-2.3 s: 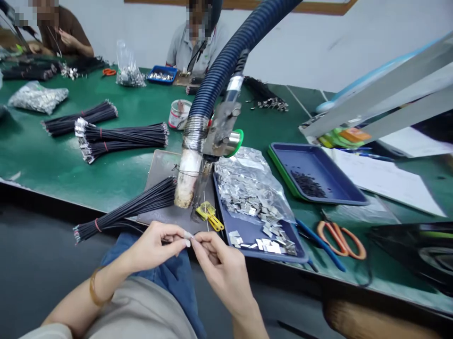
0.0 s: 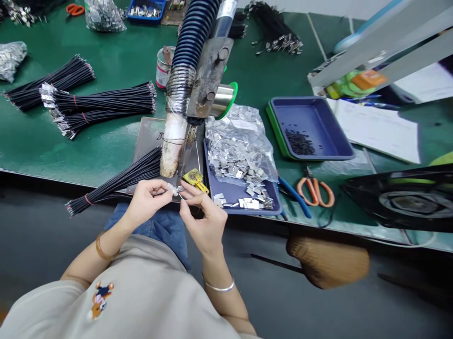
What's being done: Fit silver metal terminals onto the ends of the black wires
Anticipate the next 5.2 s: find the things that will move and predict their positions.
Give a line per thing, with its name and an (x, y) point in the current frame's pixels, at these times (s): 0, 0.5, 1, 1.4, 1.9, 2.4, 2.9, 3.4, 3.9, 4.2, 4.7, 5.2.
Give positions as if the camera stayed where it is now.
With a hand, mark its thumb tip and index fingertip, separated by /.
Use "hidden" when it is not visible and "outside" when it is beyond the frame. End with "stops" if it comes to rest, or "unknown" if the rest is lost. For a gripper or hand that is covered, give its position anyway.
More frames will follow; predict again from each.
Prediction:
bundle of black wires with red band: (115, 185) (119, 184) (125, 183) (121, 182) (128, 180) (126, 176) (117, 176) stops
clear plastic bag of silver terminals: (239, 147) (239, 147) (239, 147) (239, 147) (239, 147) (239, 147) (239, 147) (239, 147) (234, 141) (227, 145) (244, 139) (245, 134)
small silver metal terminal: (178, 189) (180, 223) (174, 222) (169, 220) (164, 219) (166, 214) (169, 205) stops
left hand: (176, 195)/(175, 197) (175, 226)/(176, 216) (135, 183)/(126, 173) (140, 181)/(131, 179) (143, 182)/(136, 167) (142, 161)/(138, 160) (143, 165)/(138, 154) (143, 168)/(139, 157) (143, 163)/(138, 155) (144, 165)/(139, 157) (144, 165)/(140, 157) (148, 172)/(141, 155)
right hand: (182, 200)/(182, 208) (202, 203)/(203, 207) (196, 205)/(198, 209) (197, 211)/(199, 213) (200, 217)/(201, 218) (217, 212)/(217, 213) (234, 166)/(234, 169) (227, 173)/(229, 178) (249, 112)/(248, 113) (231, 105)/(232, 106) (288, 75)/(287, 80) (317, 86)/(319, 97)

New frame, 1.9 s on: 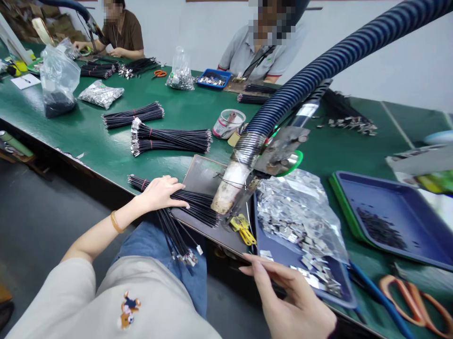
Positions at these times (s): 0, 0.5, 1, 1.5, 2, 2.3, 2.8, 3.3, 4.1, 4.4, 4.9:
bundle of black wires with red band: (173, 198) (172, 194) (166, 191) (166, 192) (164, 192) (166, 193) (167, 193) (166, 192) (170, 186) (169, 193) (166, 193)
clear plastic bag of silver terminals: (299, 215) (299, 215) (299, 215) (299, 215) (299, 198) (286, 199) (316, 200) (317, 196) stops
small silver metal terminal: (200, 250) (203, 245) (208, 237) (210, 238) (207, 237) (207, 240) (207, 240) (207, 238) (211, 239) (210, 241) (208, 241)
left hand: (187, 205)/(182, 190) (193, 186)/(186, 183) (193, 189)/(188, 179) (192, 192)/(189, 182) (193, 188)/(188, 179) (193, 190)/(189, 181) (193, 190)/(189, 182) (195, 198)/(190, 180) (199, 199)/(200, 181) (192, 207)/(197, 188) (206, 213)/(205, 216)
right hand: (253, 261)/(252, 264) (277, 264)/(272, 266) (293, 224)/(292, 227) (285, 229)/(286, 235) (322, 175)/(321, 175) (298, 163)/(299, 164) (382, 154)/(381, 158) (427, 174)/(429, 186) (276, 249)/(277, 259) (270, 252)/(276, 260) (288, 254)/(291, 265)

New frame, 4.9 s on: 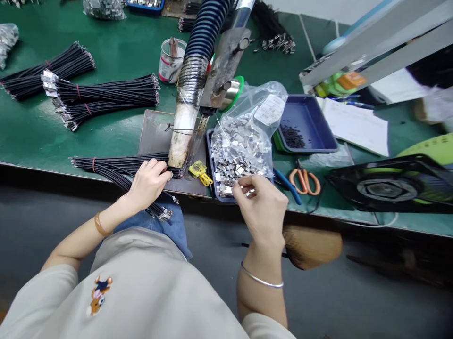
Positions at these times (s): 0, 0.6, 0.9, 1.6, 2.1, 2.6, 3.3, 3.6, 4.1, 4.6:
small silver metal terminal: (237, 187) (212, 184) (204, 183) (182, 185) (183, 183) (184, 185) (187, 181) stops
left hand: (167, 175)/(168, 178) (170, 179)/(170, 183) (174, 187)/(177, 189) (176, 189)/(177, 191) (177, 189)/(179, 189) (184, 188)/(183, 189) (183, 184)/(183, 188) (183, 181)/(186, 184) stops
right hand: (235, 184)/(238, 192) (215, 189)/(214, 193) (208, 190)/(205, 193) (185, 189)/(183, 191) (186, 190)/(181, 191) (192, 195)/(189, 195) (192, 192)/(190, 194) (192, 188)/(190, 191) stops

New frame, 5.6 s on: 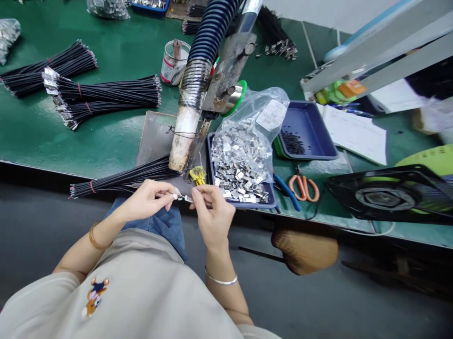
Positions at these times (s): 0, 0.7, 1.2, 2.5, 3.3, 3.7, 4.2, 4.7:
small silver metal terminal: (187, 199) (186, 191) (185, 184) (186, 186) hidden hidden hidden hidden
small silver metal terminal: hidden hidden hidden hidden hidden (223, 181) (183, 185) (183, 188)
left hand: (175, 198)/(178, 203) (186, 195)/(181, 198) (183, 186)/(182, 189) (180, 189)/(181, 193) (169, 174)/(171, 177) (173, 187)/(175, 189) (176, 187)/(180, 191) (178, 192)/(178, 198)
right hand: (194, 191)/(192, 194) (226, 205)/(225, 200) (190, 190)/(188, 194) (192, 195)/(191, 202) (216, 182)/(221, 187) (225, 179)/(227, 186) (186, 189)/(184, 192) (186, 193)/(182, 196)

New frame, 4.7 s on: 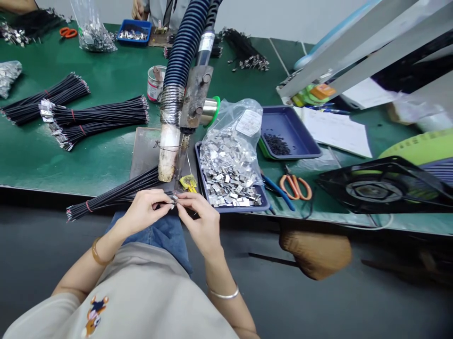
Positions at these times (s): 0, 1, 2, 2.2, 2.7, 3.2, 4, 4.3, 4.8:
left hand: (170, 204)/(172, 209) (174, 200)/(176, 201) (172, 197)/(175, 200) (173, 197)/(175, 198) (173, 195)/(176, 194) (173, 196)/(178, 195) (173, 198)/(179, 197) stops

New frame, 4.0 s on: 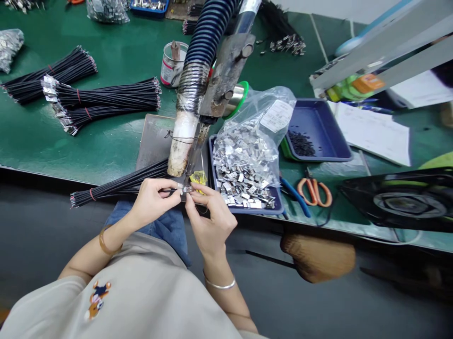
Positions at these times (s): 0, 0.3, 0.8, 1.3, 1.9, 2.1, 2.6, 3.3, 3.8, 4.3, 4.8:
small silver metal terminal: (186, 189) (186, 187) (186, 189) (185, 202) (177, 198) (185, 199) (184, 195) (185, 196) (185, 189) (186, 190) (184, 205)
left hand: (181, 193)/(186, 192) (180, 192)/(185, 192) (181, 193)/(186, 196) (177, 200)/(178, 205) (178, 202)/(179, 208) (180, 203)/(179, 206) (182, 197)/(182, 201) (181, 197)/(184, 203) (181, 191)/(182, 195) (182, 192)/(178, 200) (177, 206)/(181, 211)
right hand: (189, 194)/(188, 200) (189, 193)/(187, 198) (190, 196)/(187, 200) (193, 196)/(191, 201) (184, 199)/(181, 203) (196, 198)/(194, 203) (192, 196)/(193, 202) (193, 197)/(192, 200) (189, 195)/(189, 200) (191, 200)/(189, 205) (185, 205)/(184, 210)

